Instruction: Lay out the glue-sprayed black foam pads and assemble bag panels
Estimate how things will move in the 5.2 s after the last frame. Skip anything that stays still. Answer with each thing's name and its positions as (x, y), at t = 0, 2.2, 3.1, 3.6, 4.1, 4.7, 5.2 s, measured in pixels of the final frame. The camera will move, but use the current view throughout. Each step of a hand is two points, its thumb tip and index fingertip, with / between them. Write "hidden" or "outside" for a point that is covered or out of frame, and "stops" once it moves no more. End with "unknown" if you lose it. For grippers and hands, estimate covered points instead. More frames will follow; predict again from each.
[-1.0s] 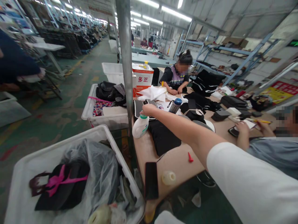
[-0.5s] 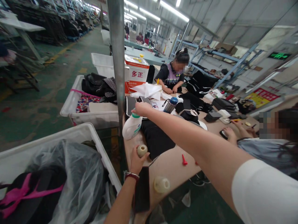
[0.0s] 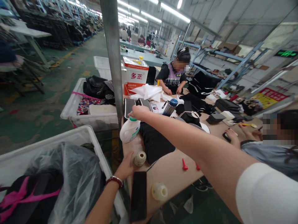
white plastic jug with green spout: (130, 130) (183, 205) (258, 217) outside outside outside outside
small translucent glue bottle: (159, 192) (179, 198) (160, 188) (171, 195) (174, 208) (176, 216) (177, 217)
left hand: (133, 163)/(133, 152) outside/(180, 213) (177, 199)/(166, 182) (199, 219)/(186, 191) outside/(190, 212) outside/(190, 223) outside
right hand: (128, 115)/(134, 111) (219, 213)/(208, 198) outside outside outside outside outside

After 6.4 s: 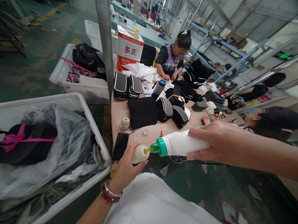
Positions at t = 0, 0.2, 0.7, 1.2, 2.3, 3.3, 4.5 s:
white plastic jug with green spout: (184, 143) (185, 142) (188, 141) (193, 142) stops
right hand: (191, 155)/(198, 145) (191, 153)/(199, 145) (196, 151)/(201, 142) (199, 153)/(204, 144) (198, 153)/(197, 141) (199, 156)/(197, 143) (200, 155)/(197, 142)

